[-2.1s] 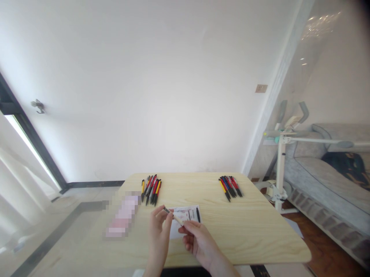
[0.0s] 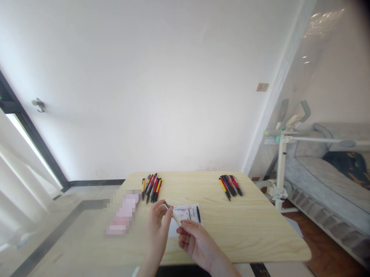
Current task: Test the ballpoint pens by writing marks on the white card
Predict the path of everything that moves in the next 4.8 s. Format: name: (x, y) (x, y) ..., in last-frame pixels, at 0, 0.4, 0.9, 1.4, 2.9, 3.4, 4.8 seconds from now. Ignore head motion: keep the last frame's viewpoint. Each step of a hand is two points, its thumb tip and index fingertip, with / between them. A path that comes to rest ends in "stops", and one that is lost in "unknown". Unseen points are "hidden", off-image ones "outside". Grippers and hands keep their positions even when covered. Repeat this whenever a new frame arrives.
white pen barrel with black clicker: (173, 215) (172, 215) (169, 216) (162, 221) (163, 225) stops
left hand: (172, 209)/(165, 202) (171, 210)/(165, 203) (168, 209)/(161, 203) (163, 214)/(156, 209) (162, 218)/(157, 212) (162, 218)/(157, 213) (165, 218)/(162, 209)
right hand: (184, 223)/(182, 224) (182, 231)/(183, 227) (182, 231)/(182, 225) (189, 220)/(188, 216) (179, 218)/(178, 216) (179, 219)/(179, 219) (197, 206)/(199, 212)

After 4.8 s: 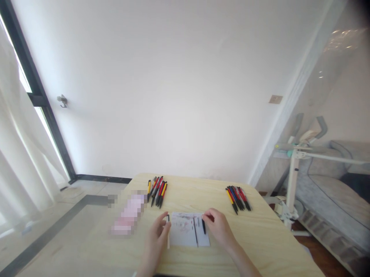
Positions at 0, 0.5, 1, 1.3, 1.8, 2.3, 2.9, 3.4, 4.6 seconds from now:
white pen barrel with black clicker: (169, 232) (172, 222) (178, 215) hidden hidden hidden (176, 225) stops
left hand: (170, 223)/(168, 213) (175, 214)/(174, 208) (179, 212)/(181, 209) (179, 215)/(181, 214) (179, 215)/(181, 213) (177, 214)/(179, 210) (171, 222)/(173, 222) (171, 226)/(175, 222) (170, 218)/(175, 214)
right hand: (204, 215)/(205, 221) (212, 211)/(213, 224) (212, 212)/(212, 225) (212, 213)/(212, 225) (212, 213)/(213, 225) (211, 213)/(212, 225) (213, 213)/(211, 217) (216, 212)/(213, 215) (215, 219)/(213, 209)

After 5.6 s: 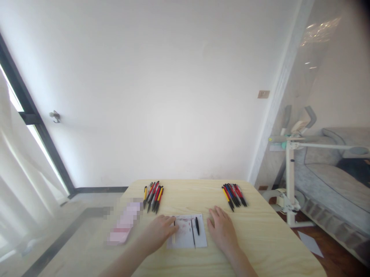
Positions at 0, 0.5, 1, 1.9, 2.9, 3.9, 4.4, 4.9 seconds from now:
white pen barrel with black clicker: (174, 230) hidden hidden (176, 230) (169, 218) (163, 218) (161, 220) (164, 223)
right hand: (211, 219)/(209, 210) (211, 220)/(209, 210) (211, 219)/(209, 210) (211, 220)/(209, 210) (211, 219)/(209, 210) (183, 226)/(183, 230) (182, 228)/(181, 232) (184, 226)/(183, 230)

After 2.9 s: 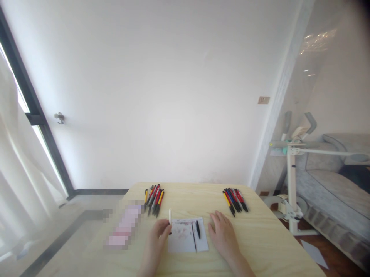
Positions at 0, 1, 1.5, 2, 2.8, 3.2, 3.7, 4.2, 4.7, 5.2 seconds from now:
white pen barrel with black clicker: (170, 222) (164, 222) (162, 224) (165, 227) (171, 231) (173, 233) (173, 235) stops
left hand: (170, 227)/(170, 223) (163, 226)/(162, 221) (160, 226)/(159, 221) unknown
right hand: (212, 225)/(210, 215) (184, 231)/(184, 235) (183, 232)/(182, 236) (186, 231)/(184, 235) (186, 220)/(184, 219) (180, 224)/(181, 223) (179, 226)/(179, 225) (180, 227)/(179, 224) stops

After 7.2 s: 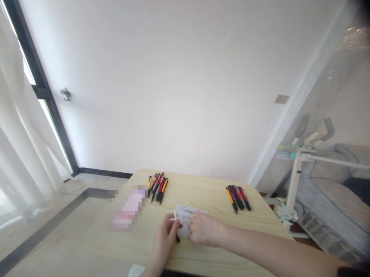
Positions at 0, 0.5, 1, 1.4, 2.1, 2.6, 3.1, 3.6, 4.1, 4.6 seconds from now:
thin black ink refill: hidden hidden (202, 207) (200, 212) (204, 207) (199, 214) (199, 216) (197, 217) (195, 219) (195, 219)
left hand: (179, 220)/(179, 218) (181, 223)/(181, 219) (182, 224)/(181, 221) (182, 226)/(183, 223) (184, 229)/(186, 225) (185, 229)/(187, 224) stops
right hand: (197, 234)/(198, 238) (196, 234)/(197, 238) (203, 208)/(200, 209) (198, 207)/(196, 204) (204, 205)/(203, 204) (201, 208)/(199, 208) (201, 211)/(199, 211) (198, 213)/(196, 213) (194, 216)/(192, 216) (192, 218)/(190, 217)

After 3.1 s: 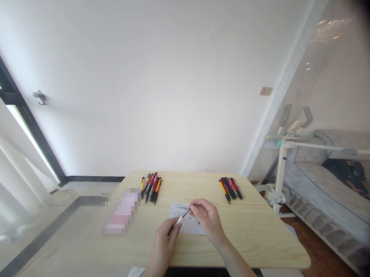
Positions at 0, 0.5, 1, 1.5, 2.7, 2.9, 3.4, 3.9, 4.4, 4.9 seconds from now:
thin black ink refill: (187, 212) (186, 214) (184, 216) (184, 215) (179, 207) stops
right hand: (193, 207)/(192, 207) (191, 208)/(189, 209) (187, 212)/(185, 212) (186, 214)/(184, 214) (199, 205)/(198, 207) (203, 203)/(202, 208) (197, 211)/(196, 211) (195, 214)/(195, 214) (195, 215)/(194, 212) (197, 215)/(195, 211)

